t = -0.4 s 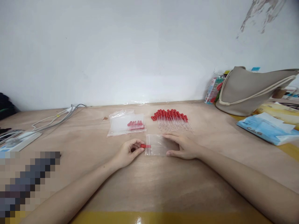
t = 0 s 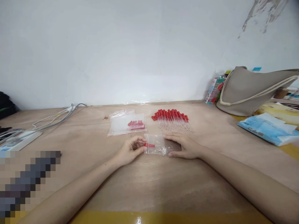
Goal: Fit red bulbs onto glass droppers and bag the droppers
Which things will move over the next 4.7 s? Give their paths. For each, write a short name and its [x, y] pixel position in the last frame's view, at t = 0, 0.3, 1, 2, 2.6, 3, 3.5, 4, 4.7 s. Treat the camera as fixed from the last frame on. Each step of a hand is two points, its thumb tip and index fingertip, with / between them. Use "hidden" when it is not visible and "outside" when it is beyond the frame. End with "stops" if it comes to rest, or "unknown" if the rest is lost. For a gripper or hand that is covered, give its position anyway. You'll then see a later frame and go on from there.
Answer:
glass dropper with red bulb: [156, 147] [159, 149] [159, 153] stops
glass dropper with red bulb: hidden hidden hidden [156, 122] [141, 129] [135, 136] [141, 145] [153, 151] [158, 148]
left hand: [146, 148]/[146, 143] [149, 150]/[148, 145] [150, 154]/[149, 146] [162, 119]/[157, 117] [144, 127]/[136, 116] [138, 138]/[129, 126] [138, 143]/[138, 141] [145, 154]/[149, 149] [148, 148]/[151, 148]

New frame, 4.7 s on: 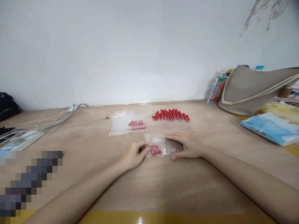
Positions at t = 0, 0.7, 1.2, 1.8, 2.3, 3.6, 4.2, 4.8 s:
glass dropper with red bulb: hidden hidden [158, 123] [151, 119] [131, 133] [160, 145] [157, 143] [157, 144]
left hand: [150, 148]/[152, 148] [151, 148]/[153, 147] [151, 121]/[150, 119] [150, 113]/[150, 111] [130, 129]/[124, 127] [150, 148]/[147, 146] [142, 149]/[146, 146] [157, 115]/[156, 114]

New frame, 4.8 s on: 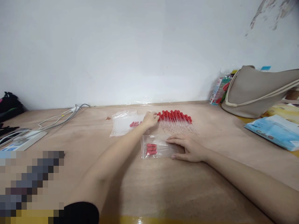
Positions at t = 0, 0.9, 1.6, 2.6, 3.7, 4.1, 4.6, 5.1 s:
glass dropper with red bulb: [159, 122] [127, 131] [149, 142] [159, 144] stops
glass dropper with red bulb: hidden hidden hidden hidden [153, 114] [128, 133] [127, 134] [144, 138]
left hand: [159, 117]/[158, 115] [121, 126]/[116, 123] [145, 142]/[139, 140] [147, 147]/[147, 146] [152, 109]/[151, 109] [125, 128]/[119, 127] [122, 129]/[117, 128] [141, 136]/[136, 135]
right hand: [174, 159]/[166, 142] [174, 158]/[166, 142] [174, 158]/[166, 143] [174, 153]/[168, 142] stops

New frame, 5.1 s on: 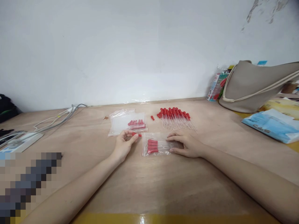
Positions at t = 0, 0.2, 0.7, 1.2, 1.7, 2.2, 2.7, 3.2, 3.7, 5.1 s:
clear zip bag: [159, 144] [159, 144] [159, 143] [161, 142] [160, 143] [160, 144] [140, 132] [138, 123] stops
glass dropper with red bulb: [143, 136] [146, 137] [154, 138] [158, 137] [157, 139] [157, 139] hidden hidden hidden hidden
left hand: [140, 135]/[134, 134] [144, 139]/[138, 136] [147, 138]/[141, 138] [152, 142]/[148, 138] [146, 145]/[148, 138] [151, 142]/[146, 132] [132, 129]/[132, 126] [137, 121]/[134, 121] [119, 129]/[119, 132] [147, 156]/[155, 152]

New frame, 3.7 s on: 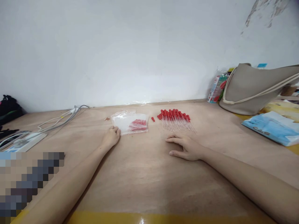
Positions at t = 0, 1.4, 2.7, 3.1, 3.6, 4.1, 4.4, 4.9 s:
clear zip bag: hidden [166, 154] [165, 147] [165, 147] [165, 148] [166, 148] [164, 148] [163, 148]
glass dropper with red bulb: [156, 125] [156, 125] [155, 124] [137, 128] [151, 145] [166, 149] [163, 149] [163, 146]
left hand: [120, 130]/[120, 133] [147, 157]/[155, 153] [160, 121]/[157, 113] [134, 123]/[130, 116] [145, 144]/[141, 141] [159, 151]/[155, 149] [153, 152]/[154, 151] [161, 119]/[159, 116]

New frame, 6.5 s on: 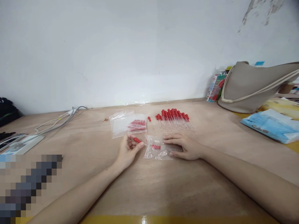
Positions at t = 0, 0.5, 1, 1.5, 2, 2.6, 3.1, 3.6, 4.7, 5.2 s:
glass dropper with red bulb: [144, 144] [150, 148] [161, 150] stops
glass dropper with red bulb: [152, 125] [152, 125] [152, 125] [152, 125] [153, 123] [134, 136] [146, 149] [157, 151] [161, 152] [161, 152]
glass dropper with red bulb: hidden hidden hidden hidden hidden [159, 123] [159, 123] [159, 123] [160, 122] [142, 127]
left hand: [144, 143]/[136, 140] [144, 149]/[142, 145] [154, 152]/[151, 148] [148, 133]/[150, 131] [159, 120]/[155, 113] [134, 134]/[127, 127] [144, 151]/[138, 149] [148, 152]/[149, 149] [163, 120]/[159, 115] [149, 131]/[137, 114]

